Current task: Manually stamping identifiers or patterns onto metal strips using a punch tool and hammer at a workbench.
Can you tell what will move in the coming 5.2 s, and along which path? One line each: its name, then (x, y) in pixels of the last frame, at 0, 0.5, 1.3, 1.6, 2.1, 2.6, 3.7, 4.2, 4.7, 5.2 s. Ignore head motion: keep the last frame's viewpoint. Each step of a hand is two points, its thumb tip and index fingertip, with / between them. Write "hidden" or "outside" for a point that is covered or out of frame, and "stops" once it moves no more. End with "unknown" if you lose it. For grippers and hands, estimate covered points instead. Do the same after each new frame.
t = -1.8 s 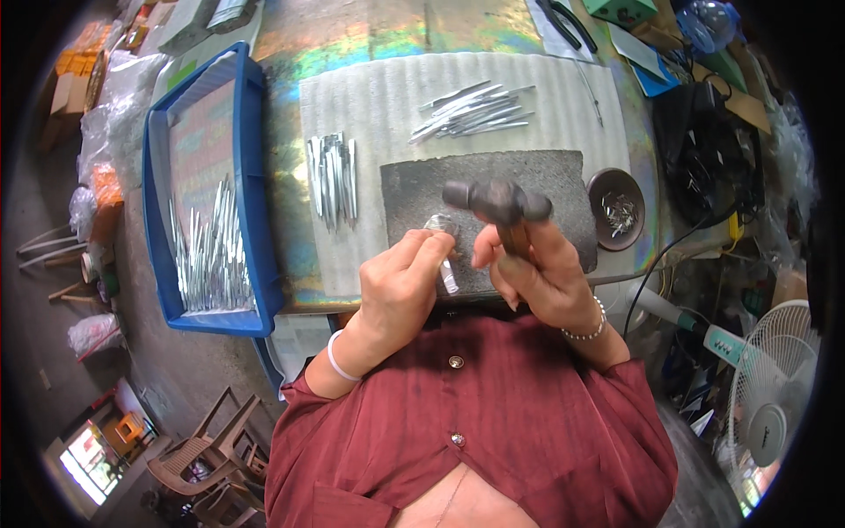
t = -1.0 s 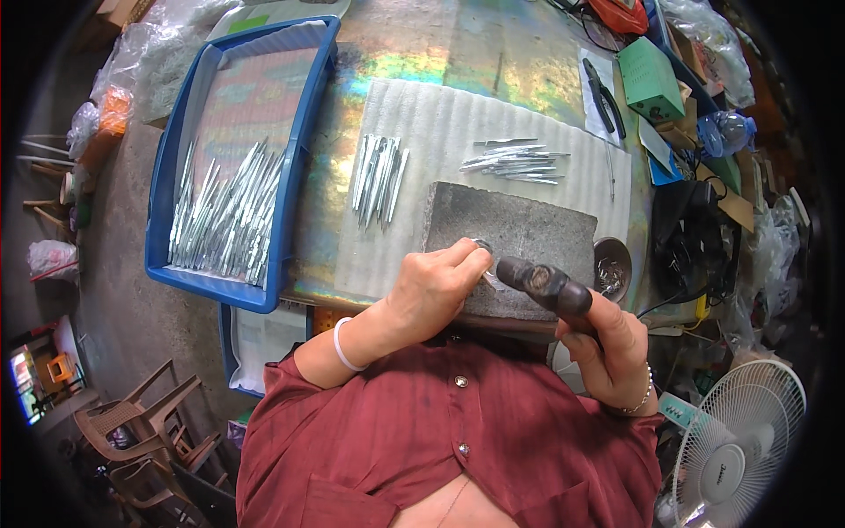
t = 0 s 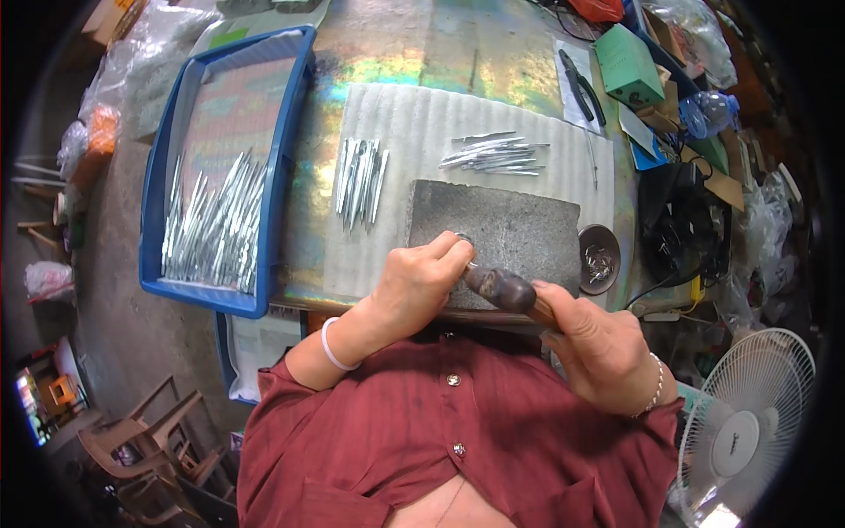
ball-peen hammer with wooden handle: (526, 301) (528, 234) (536, 257) (536, 262) (533, 270) (536, 270) (534, 273) (532, 274) (649, 406) (542, 238)
tapered silver metal strip: (469, 267) (397, 207) (420, 232) (426, 241) (433, 247) (419, 243) (420, 242) (461, 280) (475, 276) (396, 217)
left hand: (454, 266)/(466, 259) (413, 215)/(431, 224) (448, 251)/(450, 249) (448, 254)/(452, 252) (451, 253)/(456, 252) (448, 253)/(450, 255) (449, 253)/(450, 254) (446, 265)/(463, 256) (451, 270)/(466, 259) (434, 237)/(441, 238)
right hand: (573, 364)/(580, 312) (537, 268)/(539, 228) (528, 289)/(524, 257) (527, 294)/(524, 263) (522, 303)/(522, 268) (524, 304)/(526, 267) (521, 311)/(523, 272) (520, 311)/(523, 269) (563, 359)/(554, 310) (550, 275)/(557, 234)

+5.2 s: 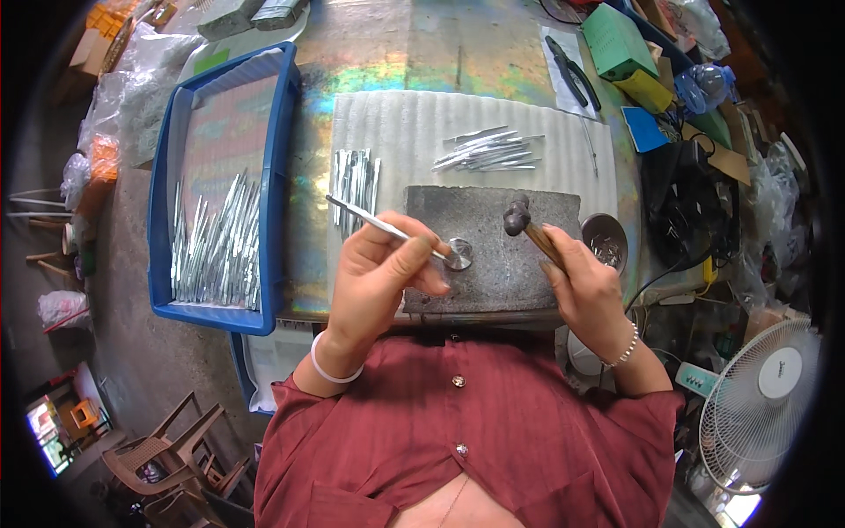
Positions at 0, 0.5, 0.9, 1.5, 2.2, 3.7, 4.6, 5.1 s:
ball-peen hammer with wooden handle: (536, 235) (516, 224) stops
tapered silver metal strip: (385, 227) (402, 208) (390, 244) (477, 254) (465, 298) (497, 309) (523, 307) (514, 301)
slim metal tool with small screw knob: (591, 148) (591, 148) (572, 172) (504, 251) (483, 256) (502, 312) (527, 311) (518, 305)
left hand: (425, 244)/(433, 244) (423, 222)/(425, 203) (413, 252)/(422, 242) (478, 274)/(481, 250) (478, 286)/(471, 281) (523, 282)/(504, 287) (553, 287)/(532, 291) (538, 270)/(518, 286)
right hand: (551, 270)/(553, 227) (588, 188)/(589, 168) (588, 139)/(594, 128) (493, 268)/(492, 258) (479, 263)/(491, 262) (529, 248)/(530, 263) (565, 254)/(554, 266) (548, 246)/(544, 260)

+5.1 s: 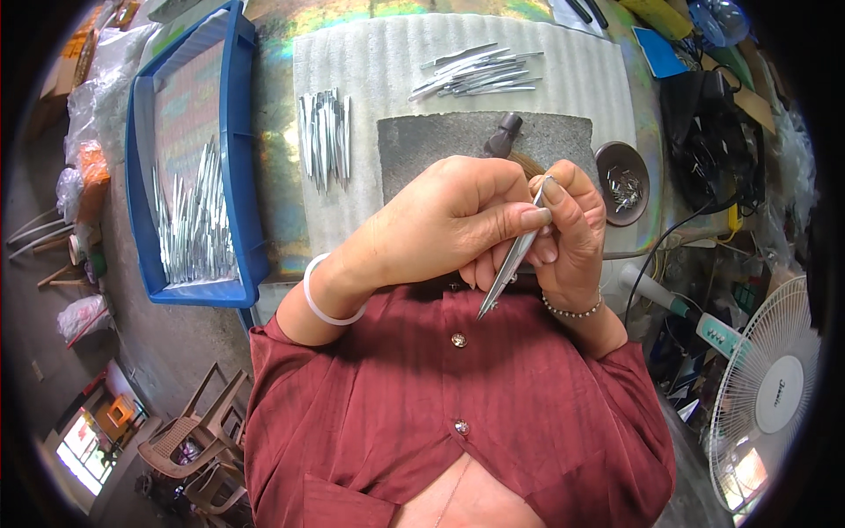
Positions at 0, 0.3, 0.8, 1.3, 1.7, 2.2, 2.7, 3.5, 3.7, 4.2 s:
tapered silver metal strip: (512, 253) (506, 256) (501, 252) (506, 249) (511, 247) (506, 243) (501, 261) (478, 265) (478, 258) (478, 254)
slim metal tool with small screw knob: (519, 257) (514, 260) (510, 256) (515, 252) (520, 251) (513, 247) (507, 265) (488, 267) (488, 261) (488, 258)
left hand: (541, 213)/(517, 233) (535, 210)/(514, 235) (528, 191)/(510, 224) (535, 194)/(514, 226) (551, 198)/(525, 226) (545, 210)/(521, 218) (512, 212)/(503, 241) (488, 216)/(479, 237) (488, 212)/(477, 233) (486, 204)/(476, 228)
right hand: (554, 181)/(550, 199) (547, 183)/(543, 200) (541, 175)/(538, 196) (548, 182)/(541, 196) (558, 183)/(548, 194) (546, 171)/(542, 189) (528, 183)/(527, 206) (507, 186)/(507, 205) (505, 181)/(506, 202) (500, 179)/(503, 200)

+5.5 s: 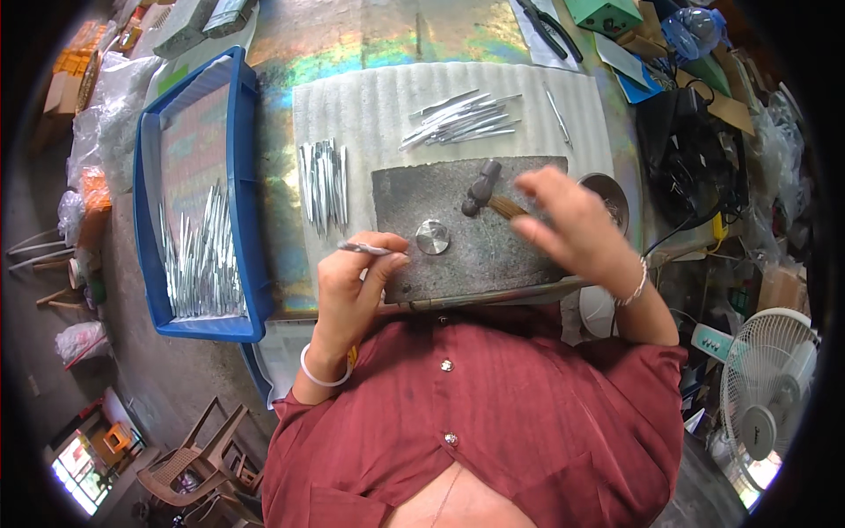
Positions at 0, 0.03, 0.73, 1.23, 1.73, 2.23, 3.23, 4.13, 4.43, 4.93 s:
ball-peen hammer with wooden handle: (507, 209) (507, 209) (508, 211) (519, 215) (510, 239) (477, 267) (519, 296) (508, 217) stops
tapered silver metal strip: (368, 249) (367, 246) (387, 226) (388, 233) (436, 270) (465, 264) (453, 263) (369, 200) (383, 200) (435, 234)
slim metal tool with small screw knob: (558, 116) (558, 116) (558, 116) (558, 116) (558, 116) (558, 116) (558, 116) (558, 116) (540, 93) (504, 206)
left hand: (400, 255)/(398, 247) (402, 255)/(402, 246) (422, 243)/(424, 234) (421, 243)/(425, 238) (425, 255)/(440, 241) (441, 260)/(449, 243) (434, 254)/(442, 246) (390, 221)/(402, 215) (404, 228)/(409, 202) (445, 261)/(452, 238)
right hand: (531, 208)/(532, 175) (529, 220)/(527, 183) (531, 235)/(518, 197) (531, 239)/(524, 202) (490, 274)/(491, 231) (483, 292)/(472, 259) (567, 316)/(547, 268) (557, 96)/(559, 75) (557, 102)/(554, 83) (529, 194)/(516, 185)

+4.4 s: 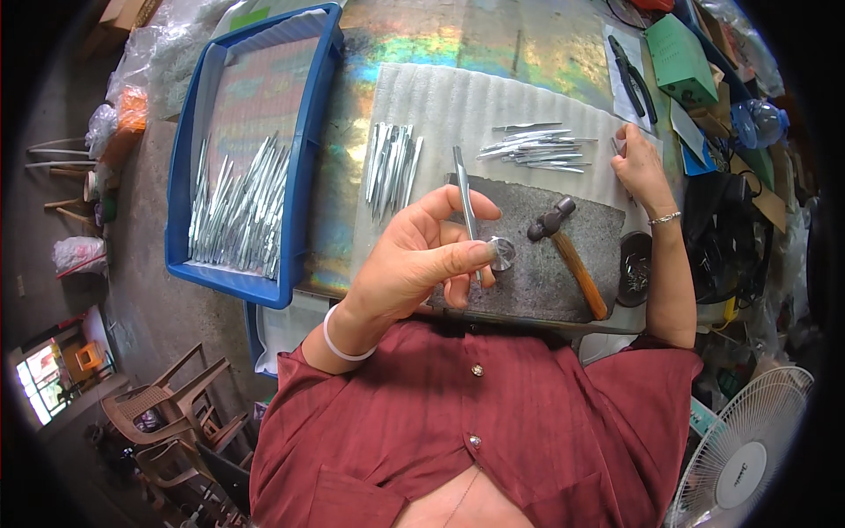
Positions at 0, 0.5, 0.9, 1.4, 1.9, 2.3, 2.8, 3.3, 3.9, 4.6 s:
tapered silver metal strip: (467, 209) (504, 254) (516, 276) (510, 290) (515, 295) (516, 296) (511, 303) (507, 299) (516, 291) (523, 291)
slim metal tool with small screw knob: (617, 147) (603, 259) (541, 264) (533, 267) (537, 275) (535, 280) (534, 283) (510, 308) (522, 300) (536, 297)
left hand: (484, 243)/(489, 218) (507, 283)/(518, 263) (509, 295)/(522, 270) (506, 304)/(522, 274) (513, 306)/(531, 283) (512, 306)/(529, 286) (509, 312)/(523, 291) (514, 281)/(516, 290) (531, 270)/(521, 285) (540, 277)/(528, 287)
right hand: (622, 154)/(624, 136) (602, 245)/(592, 233) (537, 270)/(535, 248) (520, 276)/(527, 269) (528, 283)/(532, 275) (524, 293)/(533, 282) (518, 296)/(530, 283) (529, 237)/(533, 257) (540, 230)/(541, 245) (554, 234)/(553, 251)

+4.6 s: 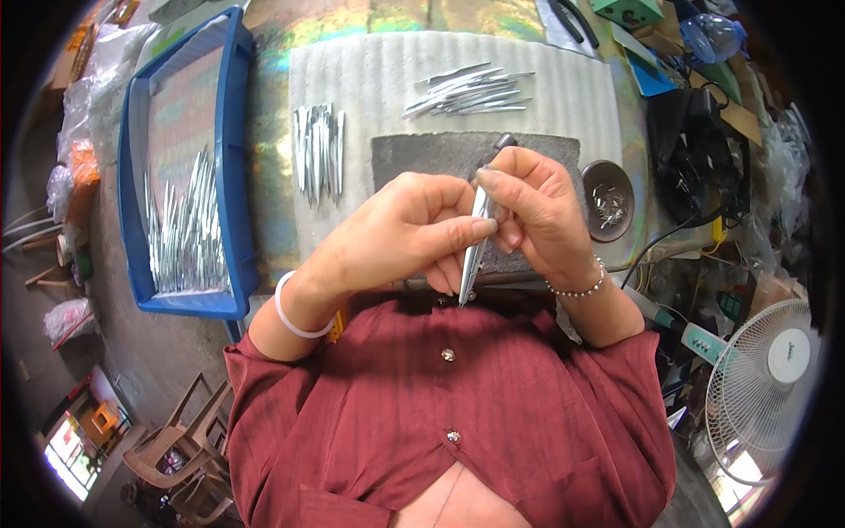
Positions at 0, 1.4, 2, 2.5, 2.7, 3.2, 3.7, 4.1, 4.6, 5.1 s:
tapered silver metal strip: (473, 243) (376, 187) (436, 259) (442, 236) (442, 225) (444, 239) (445, 247) (444, 247) (429, 253) (417, 256)
slim metal tool with small screw knob: (481, 246) hidden (582, 89) stops
left hand: (488, 223)/(479, 238) (344, 185)/(357, 172) (429, 284)/(426, 268) (444, 249)/(439, 238) (445, 238)/(438, 228) (455, 254)/(435, 238) (452, 260)/(440, 245) (443, 256)/(447, 248) (443, 271)/(422, 256) (432, 274)/(411, 259)
right hand: (493, 172)/(497, 191) (555, 79)/(549, 53) (433, 235)/(423, 235) (433, 193)/(429, 198) (436, 183)/(430, 187) (445, 198)/(428, 199) (444, 204)/(432, 204) (434, 216)/(434, 211) (428, 218)/(421, 211) (415, 223)/(410, 214)

